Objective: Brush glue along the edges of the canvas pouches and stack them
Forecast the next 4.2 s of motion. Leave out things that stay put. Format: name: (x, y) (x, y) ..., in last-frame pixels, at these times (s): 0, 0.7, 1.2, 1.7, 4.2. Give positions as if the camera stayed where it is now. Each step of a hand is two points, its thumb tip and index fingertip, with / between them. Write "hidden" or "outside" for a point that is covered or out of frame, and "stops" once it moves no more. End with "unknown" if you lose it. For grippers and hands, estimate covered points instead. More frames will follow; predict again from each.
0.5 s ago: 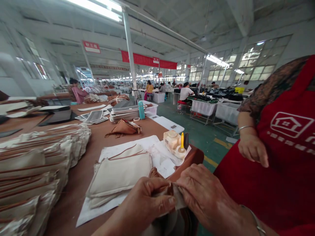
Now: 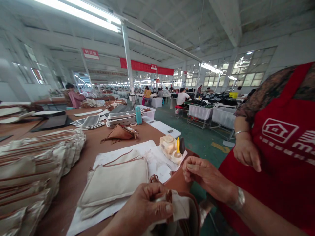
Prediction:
brown fringed pouch with canvas lining: (177, 215) (184, 208) (181, 215) (177, 222) (172, 189)
left hand: (174, 209)/(170, 210) (184, 191)/(179, 193) unknown
right hand: (188, 165)/(188, 173) (190, 178)/(190, 190) unknown

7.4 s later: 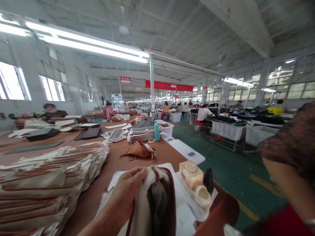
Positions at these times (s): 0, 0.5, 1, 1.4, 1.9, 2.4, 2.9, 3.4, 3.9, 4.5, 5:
brown fringed pouch with canvas lining: (154, 200) (143, 172) (136, 155) stops
yellow-handled glue brush: hidden hidden (211, 185) (207, 185) (217, 207) (209, 225) outside outside outside outside outside
cream canvas pouch with brown trim: (106, 202) (106, 202) (106, 202) (128, 205) (134, 204) outside hidden hidden hidden outside hidden

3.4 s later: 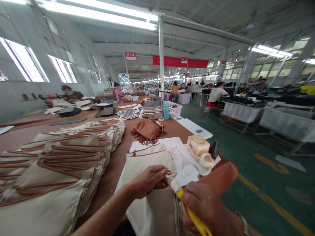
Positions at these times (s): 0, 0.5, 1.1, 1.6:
yellow-handled glue brush: (188, 206) (277, 211) (301, 231) (265, 226)
cream canvas pouch with brown trim: (154, 210) (165, 222) (154, 207) (156, 219)
left hand: (169, 170)/(171, 177) (179, 197)/(182, 187) (204, 222)/(209, 203) (175, 190)/(159, 172)
right hand: (190, 200)/(189, 210) (273, 208)/(275, 208) (295, 223)/(296, 226) (262, 228)/(261, 222)

